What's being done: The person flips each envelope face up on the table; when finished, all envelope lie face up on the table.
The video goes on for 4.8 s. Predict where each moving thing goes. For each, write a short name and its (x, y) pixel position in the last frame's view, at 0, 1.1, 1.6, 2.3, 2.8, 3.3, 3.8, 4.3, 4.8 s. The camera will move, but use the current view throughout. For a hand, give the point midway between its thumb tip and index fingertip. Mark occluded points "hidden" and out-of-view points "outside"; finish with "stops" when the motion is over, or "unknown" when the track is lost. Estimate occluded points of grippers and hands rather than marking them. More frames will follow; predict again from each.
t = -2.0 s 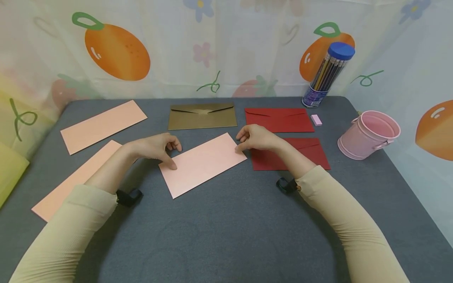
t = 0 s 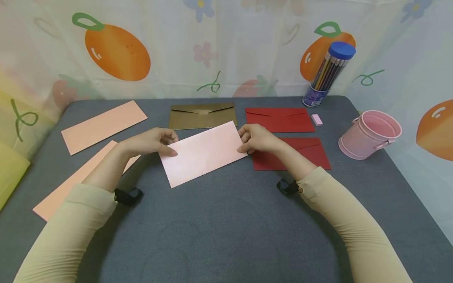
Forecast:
pale pink envelope: (203, 153) (206, 126) (204, 121) (201, 122) (203, 132) (202, 138) (202, 149) stops
left hand: (174, 150) (165, 132) (163, 125) (158, 118) (164, 127) (164, 128) (166, 140) stops
right hand: (234, 144) (240, 131) (239, 127) (238, 125) (236, 127) (235, 128) (233, 135) (233, 138) (233, 140)

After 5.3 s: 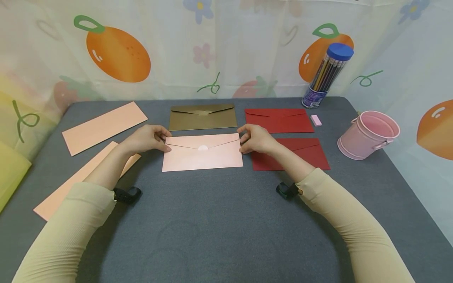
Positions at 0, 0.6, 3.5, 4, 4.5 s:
right hand: (234, 142) (233, 142) (134, 123) stops

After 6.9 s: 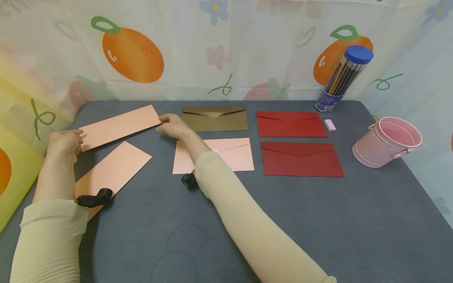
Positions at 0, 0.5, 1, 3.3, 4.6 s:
peach pink envelope: (120, 127) (126, 120) (130, 113) (138, 122) (139, 128)
right hand: (155, 123) (162, 115) (167, 105) (173, 124) (169, 125)

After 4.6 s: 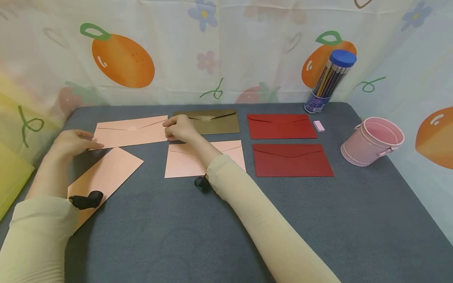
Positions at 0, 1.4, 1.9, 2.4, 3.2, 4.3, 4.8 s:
peach pink envelope: (98, 185) (98, 185) (95, 188) (95, 191) (95, 175) (128, 122) (126, 129)
right hand: (161, 129) (137, 159) (137, 159) (138, 162) (139, 159) (172, 122) (173, 122)

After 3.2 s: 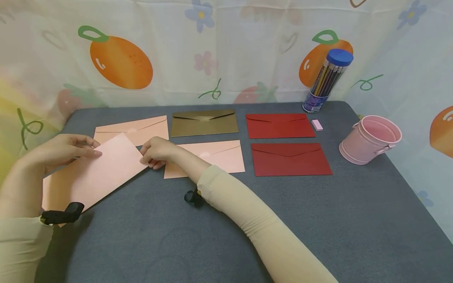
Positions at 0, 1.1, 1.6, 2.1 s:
peach pink envelope: (94, 176) (127, 123) (124, 130) (132, 145)
left hand: (100, 151) (68, 127) unknown
right hand: (138, 160) (170, 123) (172, 123) (170, 127)

